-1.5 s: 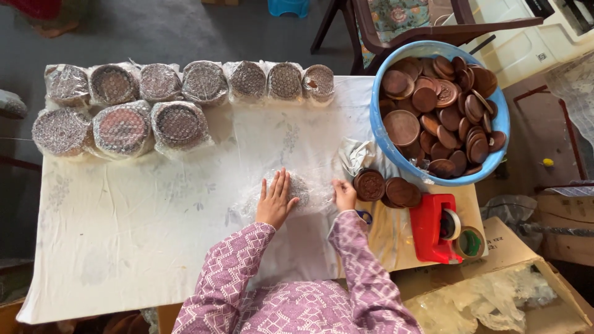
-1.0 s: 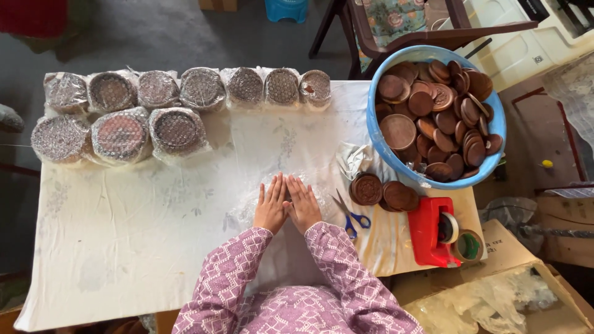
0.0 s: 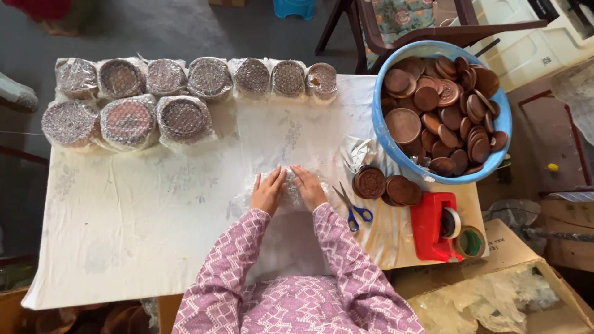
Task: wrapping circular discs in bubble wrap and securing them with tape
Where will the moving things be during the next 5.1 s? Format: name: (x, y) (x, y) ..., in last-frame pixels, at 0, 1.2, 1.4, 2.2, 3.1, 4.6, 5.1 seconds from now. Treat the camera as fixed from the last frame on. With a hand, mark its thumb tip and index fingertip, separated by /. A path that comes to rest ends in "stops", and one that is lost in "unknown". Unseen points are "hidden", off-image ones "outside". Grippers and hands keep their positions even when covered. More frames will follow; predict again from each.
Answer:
wooden discs in bubble wrap: (289, 190) (296, 203) (296, 206) (291, 204) (293, 206) (293, 201) (298, 201)
left hand: (284, 185)/(283, 168) (293, 220)/(285, 186) (294, 220)/(286, 188) (288, 215)/(286, 202) (301, 218)/(295, 194) (304, 208)/(297, 190) (308, 208)/(301, 190)
right hand: (296, 178)/(294, 165) (301, 218)/(300, 188) (299, 222)/(300, 193) (297, 209)/(296, 201) (311, 209)/(321, 197) (459, 251)/(461, 253) (459, 243)/(459, 245)

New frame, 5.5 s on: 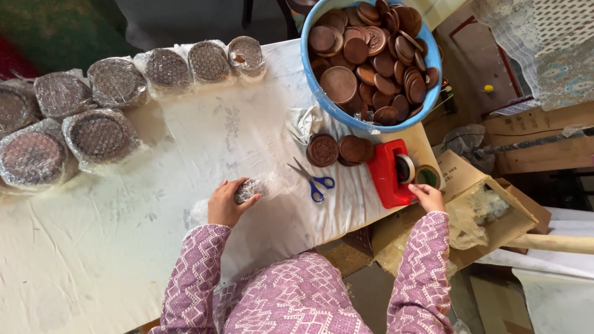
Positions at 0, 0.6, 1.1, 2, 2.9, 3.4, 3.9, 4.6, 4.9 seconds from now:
strip of clear tape: hidden hidden hidden hidden (411, 198) (410, 202) (355, 199) (249, 194) (245, 191)
left hand: (258, 195)/(247, 179) (261, 195)/(247, 179) (259, 196)/(246, 180) (260, 196)/(248, 180) (257, 196)/(245, 180) (257, 196)/(244, 181) (254, 198)/(242, 183) (241, 190)/(237, 180) (236, 187)/(238, 181)
right hand: (410, 185)/(411, 185) (417, 189)/(418, 186) (418, 189)/(420, 186) (424, 200)/(429, 190) (414, 208)/(425, 201) (411, 209)/(421, 210) (358, 244)/(359, 236) (255, 199)/(256, 191) (248, 198)/(250, 189)

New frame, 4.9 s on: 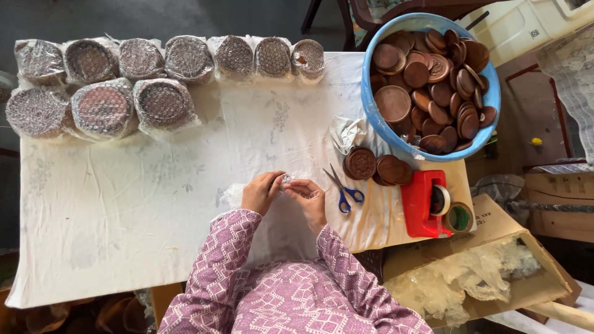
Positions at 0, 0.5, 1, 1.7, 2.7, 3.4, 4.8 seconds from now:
wooden discs in bubble wrap: (280, 184) (285, 185) (287, 185) (286, 183) (284, 185) (280, 179) (268, 188)
left hand: (281, 178)/(283, 172) (281, 178)/(282, 173) (281, 180)/(284, 175) (276, 177)/(280, 175) (289, 196)/(278, 172) (284, 194)/(277, 172) (253, 178)/(244, 161)
right hand: (289, 191)/(292, 182) (286, 190)/(293, 177) (286, 181)/(295, 176) (281, 175)/(292, 173) (282, 164)/(289, 164) (331, 167)/(304, 172) (293, 196)/(287, 201)

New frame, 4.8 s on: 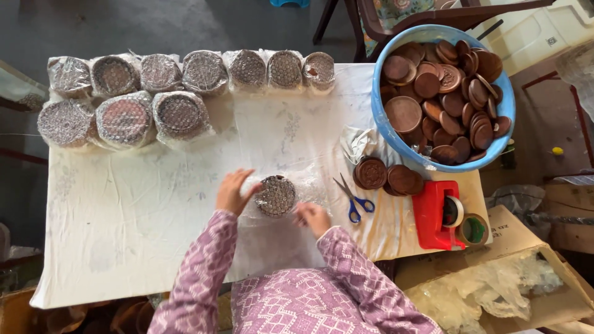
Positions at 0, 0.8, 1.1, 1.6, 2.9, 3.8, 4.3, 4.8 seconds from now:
wooden discs in bubble wrap: (276, 196) (288, 177) (284, 179) stops
left hand: (261, 186)/(253, 170) (265, 177)/(265, 160) (264, 190)/(263, 184) (292, 217)/(293, 196) (298, 193)/(299, 167) (298, 194)/(300, 167) (291, 230)/(291, 200) (281, 203)/(284, 191)
right hand: (300, 204)/(296, 209) (326, 171)/(316, 163) (301, 173)/(300, 165) (301, 214)/(298, 195) (301, 205)/(311, 193) (299, 200)/(313, 188) (299, 201)/(313, 185) (308, 201)/(315, 179)

